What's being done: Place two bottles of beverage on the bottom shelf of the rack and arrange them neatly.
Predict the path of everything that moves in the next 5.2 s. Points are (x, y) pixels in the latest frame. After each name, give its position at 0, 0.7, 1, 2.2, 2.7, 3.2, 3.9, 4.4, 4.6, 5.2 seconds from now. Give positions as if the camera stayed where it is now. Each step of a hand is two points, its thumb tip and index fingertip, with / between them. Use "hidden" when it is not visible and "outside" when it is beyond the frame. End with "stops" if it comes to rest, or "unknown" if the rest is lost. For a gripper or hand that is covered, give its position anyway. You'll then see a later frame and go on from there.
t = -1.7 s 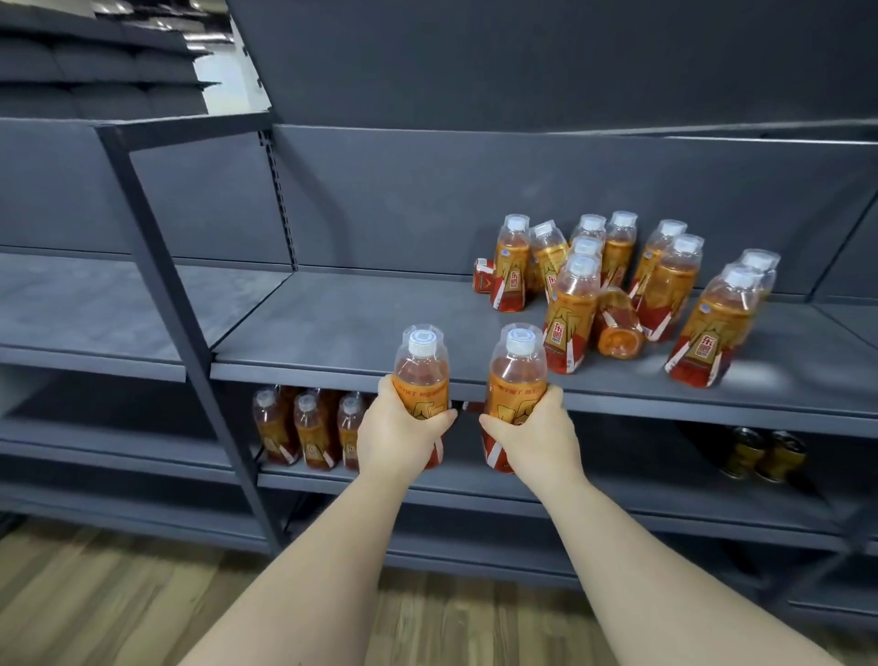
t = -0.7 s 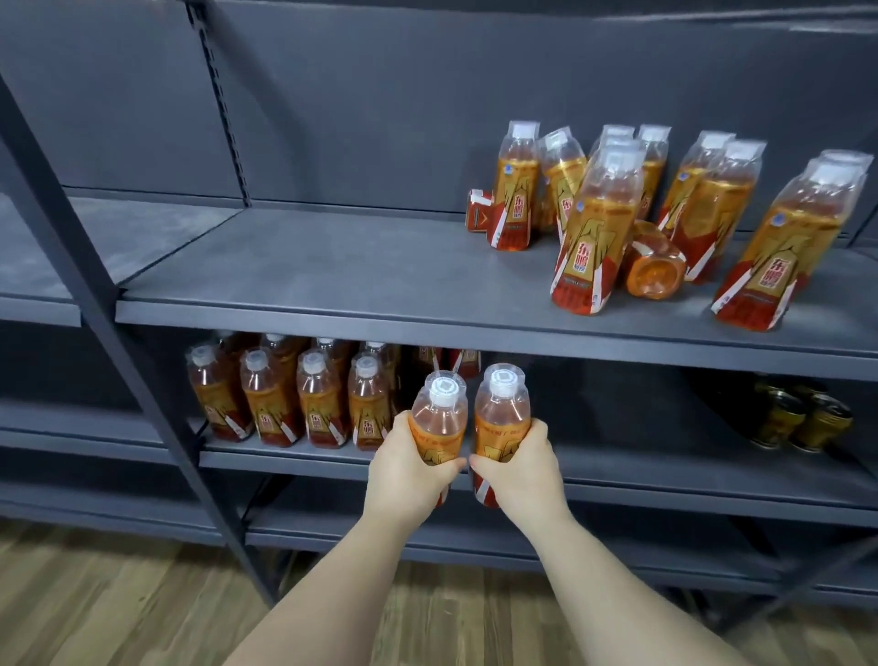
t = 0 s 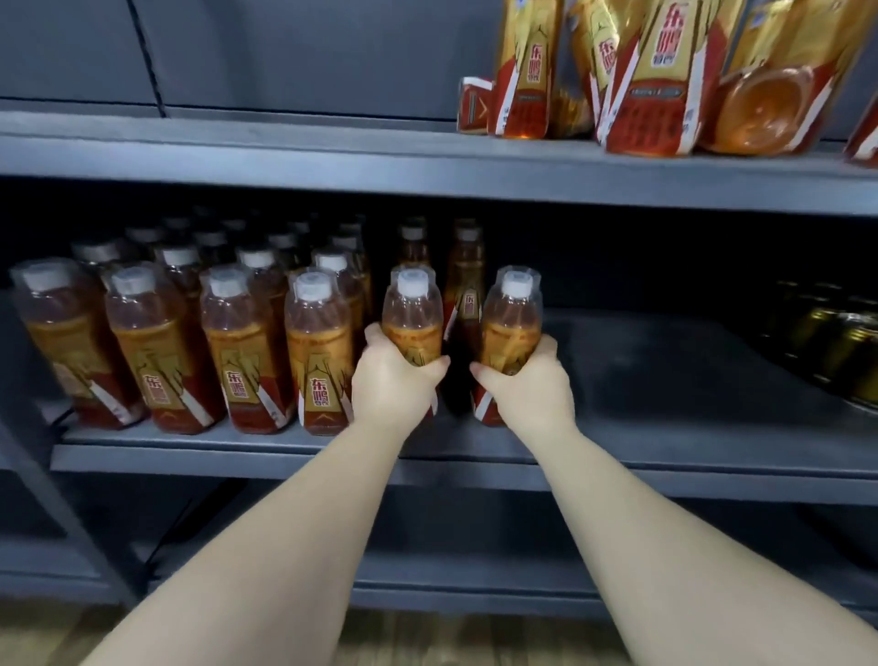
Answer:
orange energy drink bottle: (413, 334) (410, 322) (409, 306) (408, 297) (408, 298) (405, 296) (408, 307) stops
orange energy drink bottle: (508, 341) (489, 327) (477, 311) (468, 300) (468, 302) (469, 299) (473, 313) stops
left hand: (447, 352)/(391, 331) (437, 352)/(373, 320) (432, 338)/(377, 312) (430, 326)/(379, 299) (431, 328)/(380, 300) (434, 325)/(378, 303) (447, 379)/(416, 340) (463, 402)/(439, 359) (461, 391)/(437, 353) (492, 331)/(441, 280)
right hand: (473, 362)/(519, 347) (458, 352)/(505, 330) (451, 336)/(494, 318) (443, 328)/(484, 303) (443, 331)/(481, 307) (441, 327)/(497, 305) (462, 373)/(479, 348) (474, 384)/(480, 357) (481, 380)/(486, 358) (552, 321)/(549, 298)

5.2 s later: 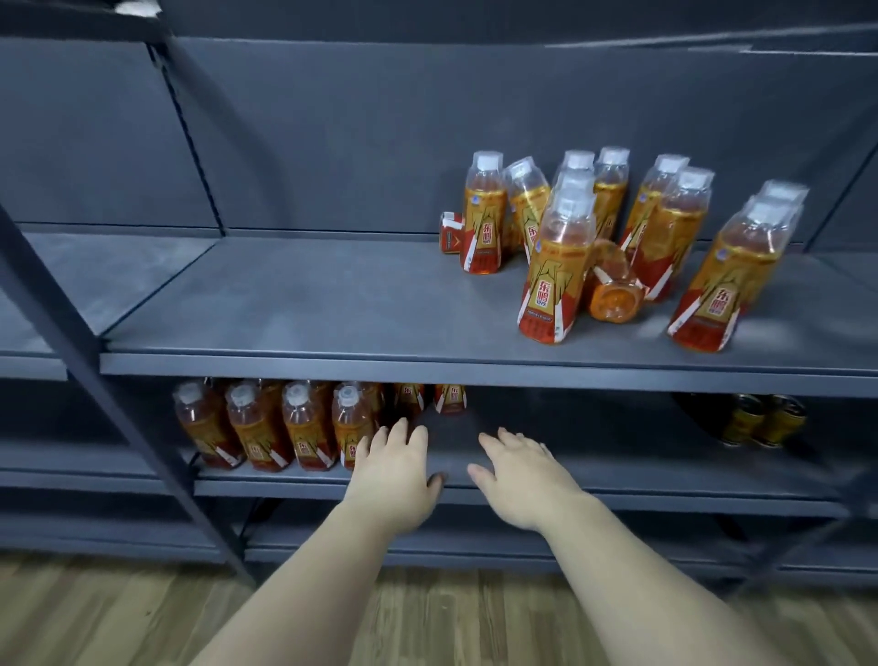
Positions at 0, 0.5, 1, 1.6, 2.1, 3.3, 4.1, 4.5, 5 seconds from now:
orange energy drink bottle: (557, 268) (557, 268) (557, 268) (557, 268) (557, 268) (495, 251) (485, 238) stops
orange energy drink bottle: hidden hidden (595, 169) (595, 169) (595, 169) (595, 169) (558, 184) (550, 188) (545, 186)
left hand: (443, 465)/(421, 423) (473, 418)/(446, 367) (503, 387)/(477, 334) (541, 356)/(518, 307) (556, 301)/(520, 256) (526, 258)/(480, 233) (513, 248)/(465, 223) stops
right hand: (471, 460)/(480, 428) (522, 425)/(533, 388) (561, 385)/(572, 345) (583, 356)/(592, 316) (578, 309)/(598, 281) (558, 274)/(593, 231) (532, 256)/(588, 230) (522, 259)/(576, 242) (516, 258)/(568, 246)

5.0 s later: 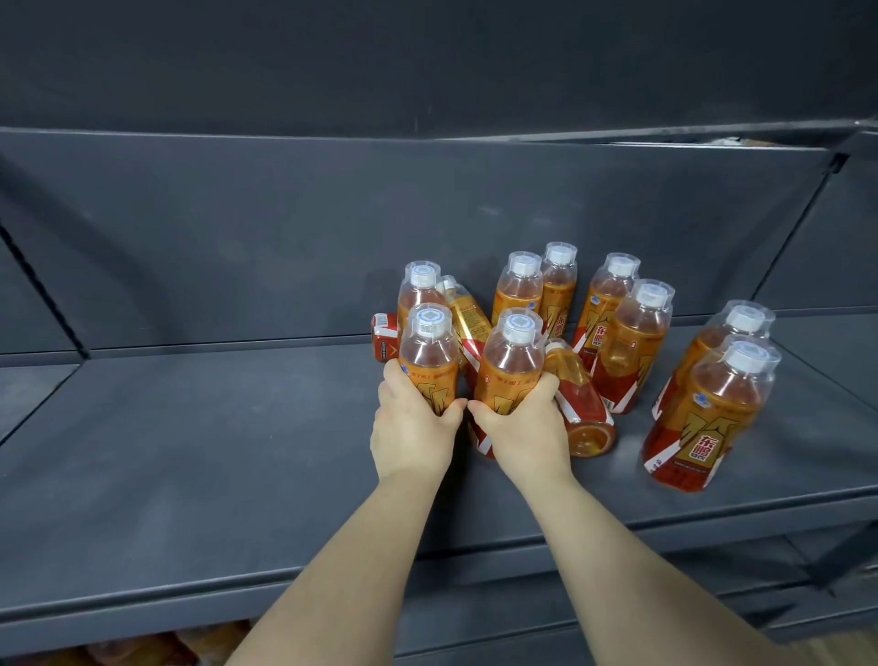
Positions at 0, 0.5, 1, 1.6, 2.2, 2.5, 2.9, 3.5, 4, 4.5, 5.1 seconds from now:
orange energy drink bottle: (428, 371) (430, 369) (419, 400) (382, 664) outside outside outside (357, 607) (352, 565) (347, 546) (346, 532)
orange energy drink bottle: (508, 380) (503, 380) (517, 441) outside outside outside outside (428, 648) (412, 597) (406, 572) (404, 553)
left hand: (461, 394)/(399, 361) (463, 394)/(397, 359) (458, 423)/(393, 394) outside outside outside outside (392, 620)/(342, 607) (382, 585)/(320, 568) (376, 575)/(317, 560) (371, 561)/(315, 544)
right hand: (468, 398)/(526, 376) (468, 398)/(525, 378) (474, 434)/(536, 400) outside/(576, 621) outside outside outside (403, 624)/(445, 591) (387, 589)/(434, 547) (383, 573)/(426, 535) (379, 562)/(425, 521)

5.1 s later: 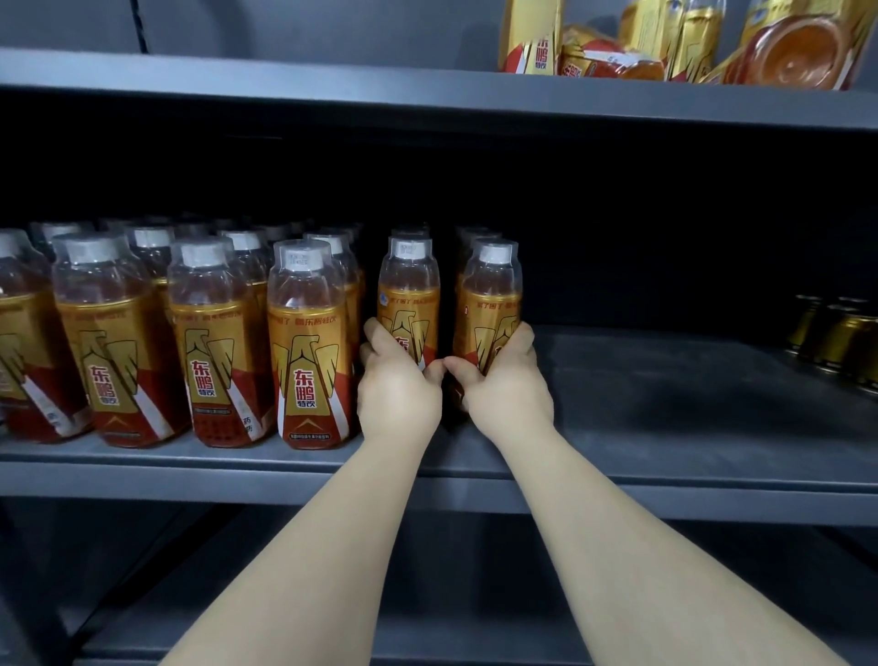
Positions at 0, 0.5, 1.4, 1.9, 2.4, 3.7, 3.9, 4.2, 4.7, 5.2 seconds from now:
left hand: (437, 356)/(366, 314) (439, 369)/(366, 315) (434, 368)/(362, 312) (435, 376)/(379, 328) (477, 414)/(422, 376) (751, 24)/(584, 63) outside outside outside outside
right hand: (448, 355)/(513, 322) (459, 371)/(515, 324) (455, 371)/(512, 332) (465, 381)/(515, 354) (515, 415)/(538, 371) outside/(843, 103) outside outside outside outside

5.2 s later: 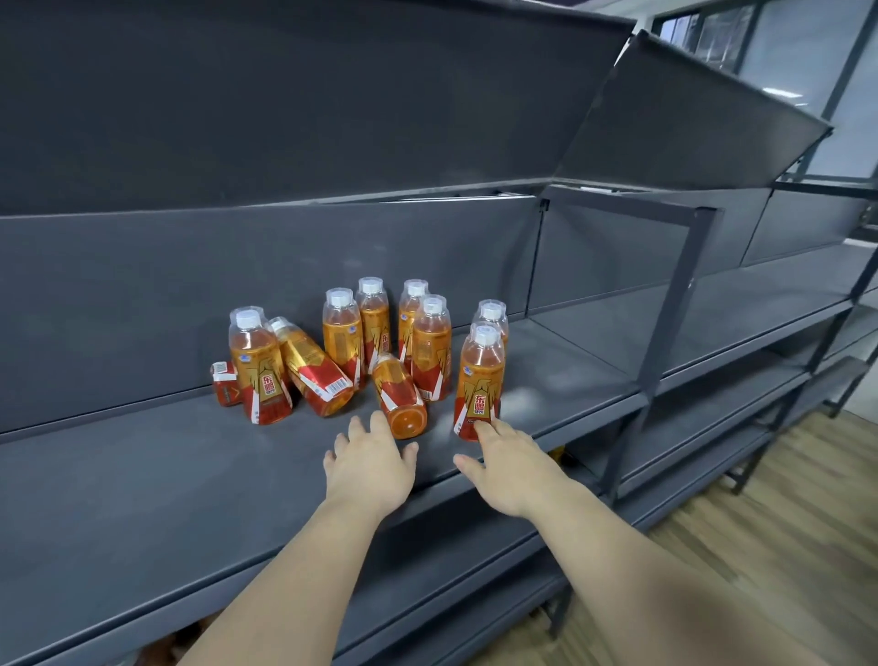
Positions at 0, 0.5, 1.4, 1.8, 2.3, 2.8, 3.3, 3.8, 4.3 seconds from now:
orange energy drink bottle: (398, 397) (398, 397) (392, 380) (393, 379) (372, 390) (369, 404) (348, 411) (346, 410) (340, 411)
orange energy drink bottle: (479, 384) (479, 384) (473, 387) (468, 385) (451, 381) (427, 391) (427, 391) (424, 391) (420, 390)
left hand: (412, 439)/(377, 414) (424, 412)/(388, 387) (429, 396)/(392, 377) (415, 389)/(383, 377) (391, 401)/(349, 374) (392, 438)/(345, 384) (382, 439)/(330, 396) (382, 418)/(326, 405) (380, 419)/(323, 405)
right hand: (453, 453)/(472, 421) (467, 408)/(503, 378) (458, 392)/(494, 365) (451, 388)/(488, 364) (432, 388)/(467, 365) (405, 404)/(441, 373) (406, 410)/(440, 376) stops

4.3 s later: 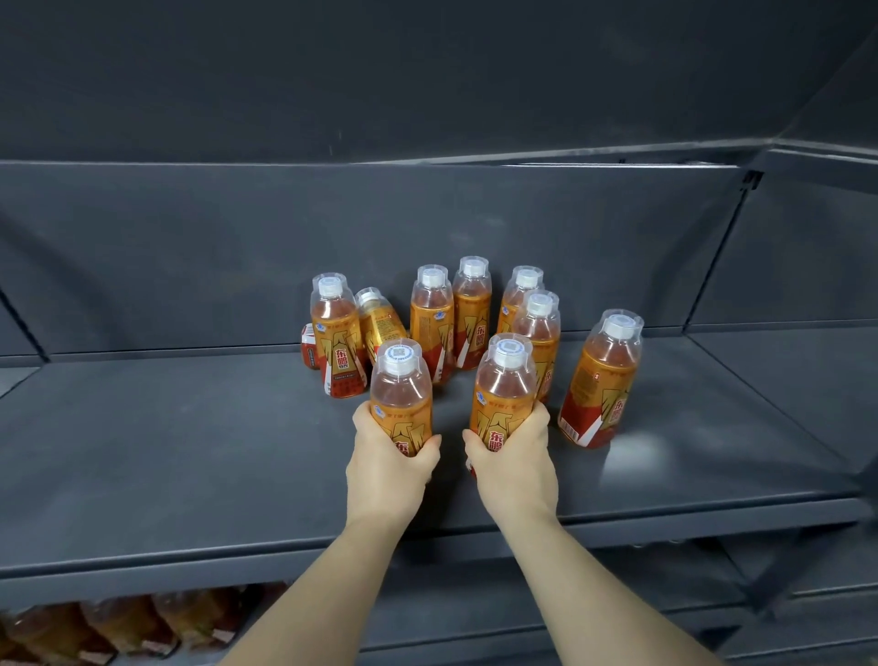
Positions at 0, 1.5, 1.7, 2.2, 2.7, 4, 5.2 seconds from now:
orange energy drink bottle: (401, 408) outside outside outside (239, 632) (257, 595) (258, 590)
orange energy drink bottle: (502, 404) (305, 641) outside outside (320, 613) (322, 590) (320, 582)
left hand: (437, 432)/(379, 398) outside/(145, 646) outside outside/(199, 660) (276, 639)/(232, 623) (288, 610)/(233, 591) (288, 605)/(225, 584)
right hand: (466, 430)/(530, 400) outside/(341, 611) outside/(317, 639) outside/(333, 645) (290, 645)/(339, 591) (300, 620)/(345, 578) (297, 614)/(342, 569)

